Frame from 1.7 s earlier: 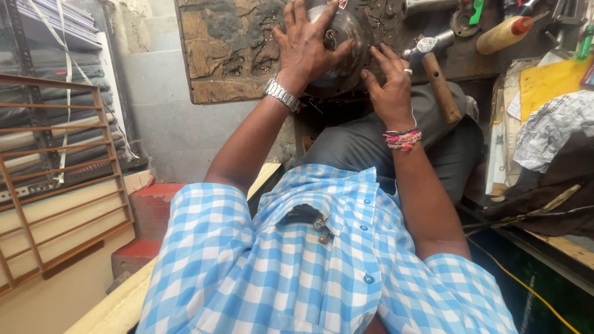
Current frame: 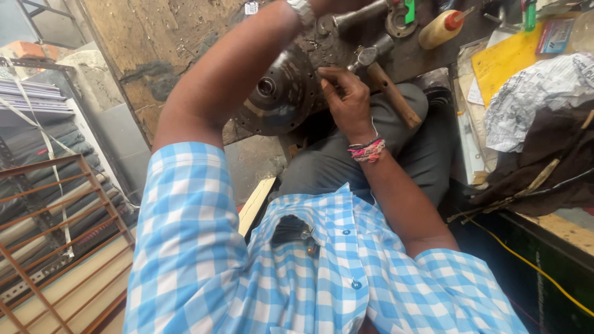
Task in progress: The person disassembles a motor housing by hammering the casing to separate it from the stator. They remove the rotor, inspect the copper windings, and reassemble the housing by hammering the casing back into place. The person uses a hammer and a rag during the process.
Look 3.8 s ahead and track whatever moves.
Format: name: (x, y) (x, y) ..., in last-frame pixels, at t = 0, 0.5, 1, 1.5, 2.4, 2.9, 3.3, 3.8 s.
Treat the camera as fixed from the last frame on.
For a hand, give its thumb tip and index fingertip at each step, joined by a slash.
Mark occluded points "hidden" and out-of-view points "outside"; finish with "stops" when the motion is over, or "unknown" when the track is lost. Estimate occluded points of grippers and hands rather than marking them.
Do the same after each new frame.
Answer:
small dark metal flange ring: (401, 21) (357, 36) (305, 55) (239, 77) (260, 83) (266, 79) (265, 74) hidden
right hand: (324, 81)/(322, 70) (323, 83)/(321, 77) (321, 88)/(319, 78) (260, 100)/(279, 94) (291, 59)/(277, 69) (282, 70)/(277, 72) (290, 65)/(285, 56) (375, 48)/(392, 29)

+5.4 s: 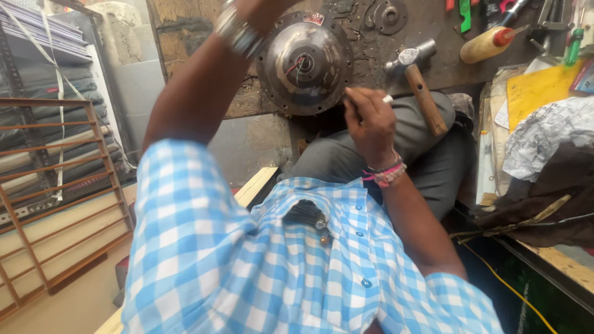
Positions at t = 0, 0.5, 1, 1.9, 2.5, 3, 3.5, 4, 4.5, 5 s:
steel pipe sleeve: hidden (246, 27) (317, 55) (306, 57) (307, 66) (312, 64) (313, 60) (311, 62) stops
wooden-handled ball-peen hammer: (420, 88) (420, 88) (420, 88) (393, 76) (326, 139) (412, 225) (428, 162) (442, 141) (490, 132) (490, 131)
left hand: (282, 7)/(276, 6) (259, 30)/(249, 21) (326, 66)/(313, 40) (320, 74)/(315, 38) (321, 74)/(322, 56) (321, 78)/(322, 58) (321, 76)/(322, 53) (318, 78)/(319, 59) (315, 79)/(317, 60) (316, 81)/(317, 63)
right hand: (346, 99)/(347, 87) (294, 70)/(305, 51) (329, 80)/(337, 59) (402, 87)/(422, 47) (350, 117)/(363, 78) (400, 131)/(444, 103) (405, 124)/(449, 80) (389, 136)/(412, 88) (381, 129)/(400, 77) (403, 118)/(442, 82)

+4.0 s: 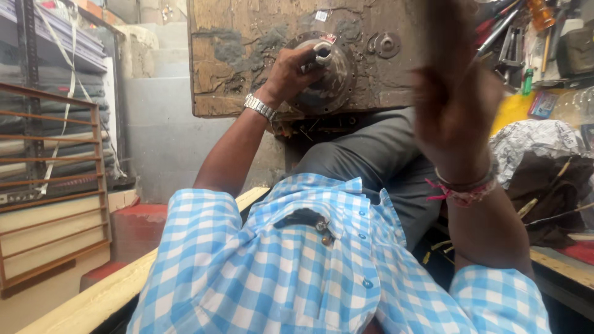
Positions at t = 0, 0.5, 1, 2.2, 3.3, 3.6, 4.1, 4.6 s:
steel pipe sleeve: (320, 55) (318, 57) (318, 58) (316, 60) (391, 54) (409, 53) stops
wooden-handled ball-peen hammer: (448, 32) (480, 41) (480, 50) (445, 40) (432, 92) stops
left hand: (325, 71)/(327, 53) (321, 73)/(325, 55) (322, 74)/(325, 57) (319, 77)/(320, 57) (399, 66)/(388, 56) (421, 47)/(406, 43) (278, 31)/(277, 28) (278, 60)/(275, 52)
right hand: (392, 99)/(415, 47) (384, 96)/(404, 42) (403, 87)/(437, 43) (412, 81)/(417, 46) (432, 125)/(437, 98) (405, 122)/(410, 102) (359, 70)/(363, 61) (354, 80)/(357, 73)

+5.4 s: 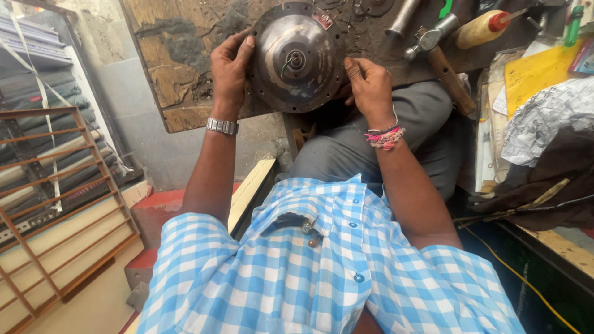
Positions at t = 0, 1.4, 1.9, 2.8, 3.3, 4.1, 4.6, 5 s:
round metal motor housing: (296, 58) (295, 60) (295, 60) (294, 60) (279, 31) (237, 13) (288, 35) (288, 41)
left hand: (250, 41)/(252, 32) (256, 68)/(247, 32) (255, 52)/(250, 32) (299, 48)/(291, 20) outside/(255, 8) outside (283, 29)/(304, 16) (298, 32)/(314, 15)
right hand: (344, 62)/(345, 61) (345, 60)/(349, 52) (342, 62)/(346, 56) (337, 69)/(341, 58) (322, 58)/(328, 23) (255, 74)/(258, 17) (331, 121)/(318, 112) (361, 118)/(350, 112)

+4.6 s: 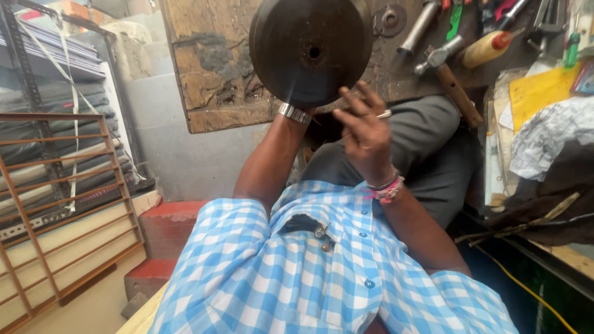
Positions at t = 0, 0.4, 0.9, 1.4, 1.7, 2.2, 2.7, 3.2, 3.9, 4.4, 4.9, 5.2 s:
round metal motor housing: (311, 48) (311, 52) (280, 58) (320, 68) (327, 77) (322, 75) (314, 71) (323, 74) stops
left hand: (306, 44)/(326, 34) (320, 46)/(335, 33) (275, 62)/(278, 48) (299, 45)/(301, 28) (330, 60)/(324, 40) (327, 65)/(321, 40) (330, 70)/(316, 36) (305, 106)/(287, 61) (313, 106)/(307, 48) (318, 103)/(311, 51) (323, 104)/(315, 51) (331, 101)/(312, 50)
right hand: (348, 122)/(336, 112) (375, 119)/(365, 112) (321, 123)/(333, 78) (338, 117)/(340, 78) (351, 117)/(346, 100) (359, 91)/(367, 77) (366, 86)/(368, 76) (387, 77)/(385, 73) (383, 78)/(381, 73) stops

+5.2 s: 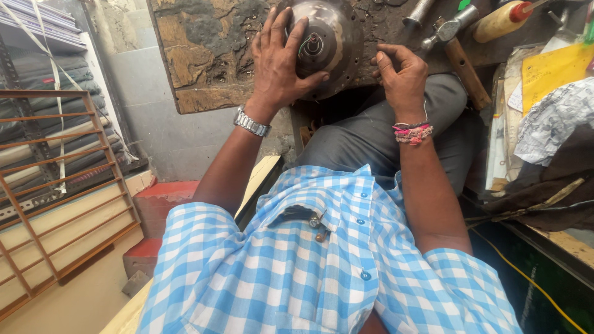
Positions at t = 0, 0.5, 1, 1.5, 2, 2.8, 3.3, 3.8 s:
left hand: (325, 78)/(304, 20) (327, 74)/(303, 19) (319, 78)/(310, 17) (326, 81)/(310, 19) (322, 82)/(312, 19) (326, 78)/(307, 16) (266, 39)/(240, 3) (260, 55)/(263, 29)

